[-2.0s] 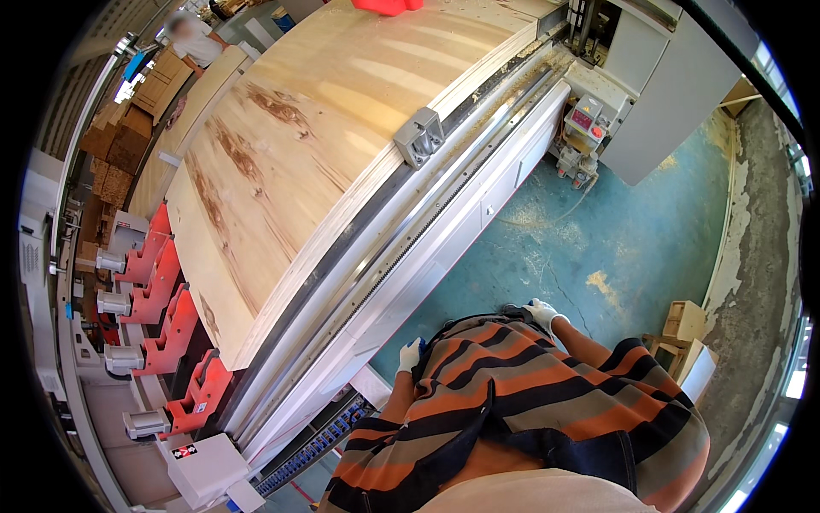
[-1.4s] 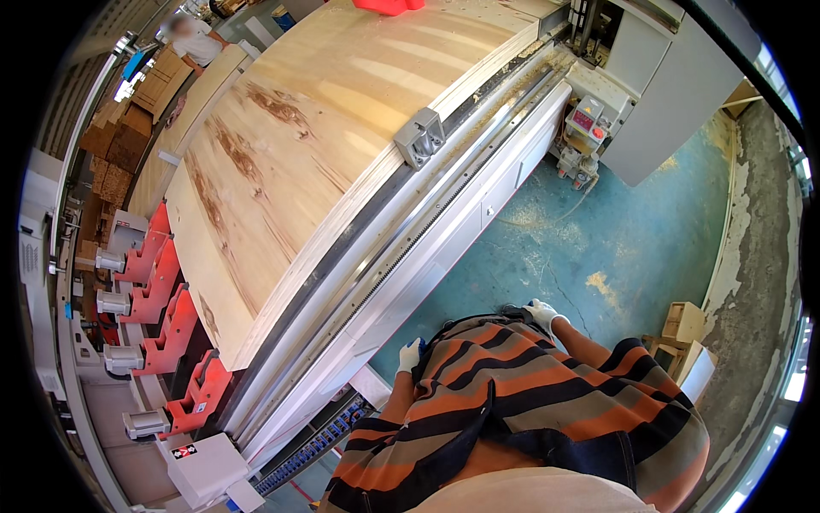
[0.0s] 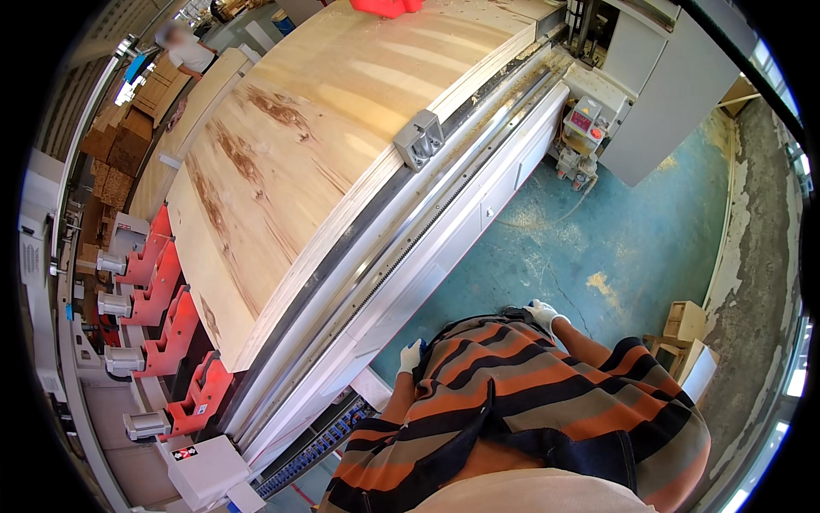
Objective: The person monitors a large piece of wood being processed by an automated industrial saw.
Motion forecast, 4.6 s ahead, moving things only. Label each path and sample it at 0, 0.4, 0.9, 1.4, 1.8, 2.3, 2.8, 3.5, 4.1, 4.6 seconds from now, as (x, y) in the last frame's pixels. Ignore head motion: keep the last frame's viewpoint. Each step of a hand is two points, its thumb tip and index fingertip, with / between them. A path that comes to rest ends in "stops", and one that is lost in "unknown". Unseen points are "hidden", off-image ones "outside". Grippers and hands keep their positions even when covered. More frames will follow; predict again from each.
left hand: (426, 345)/(422, 349) (423, 341)/(424, 347) (423, 340)/(424, 348) (423, 344)/(422, 349) (423, 342)/(424, 349) (421, 341)/(423, 347) (426, 329)/(428, 337) stops
right hand: (529, 314)/(526, 311) (531, 314)/(525, 310) (532, 315)/(526, 309) (530, 316)/(524, 311) (530, 313)/(525, 310) (530, 316)/(523, 312) (532, 303)/(527, 300) stops

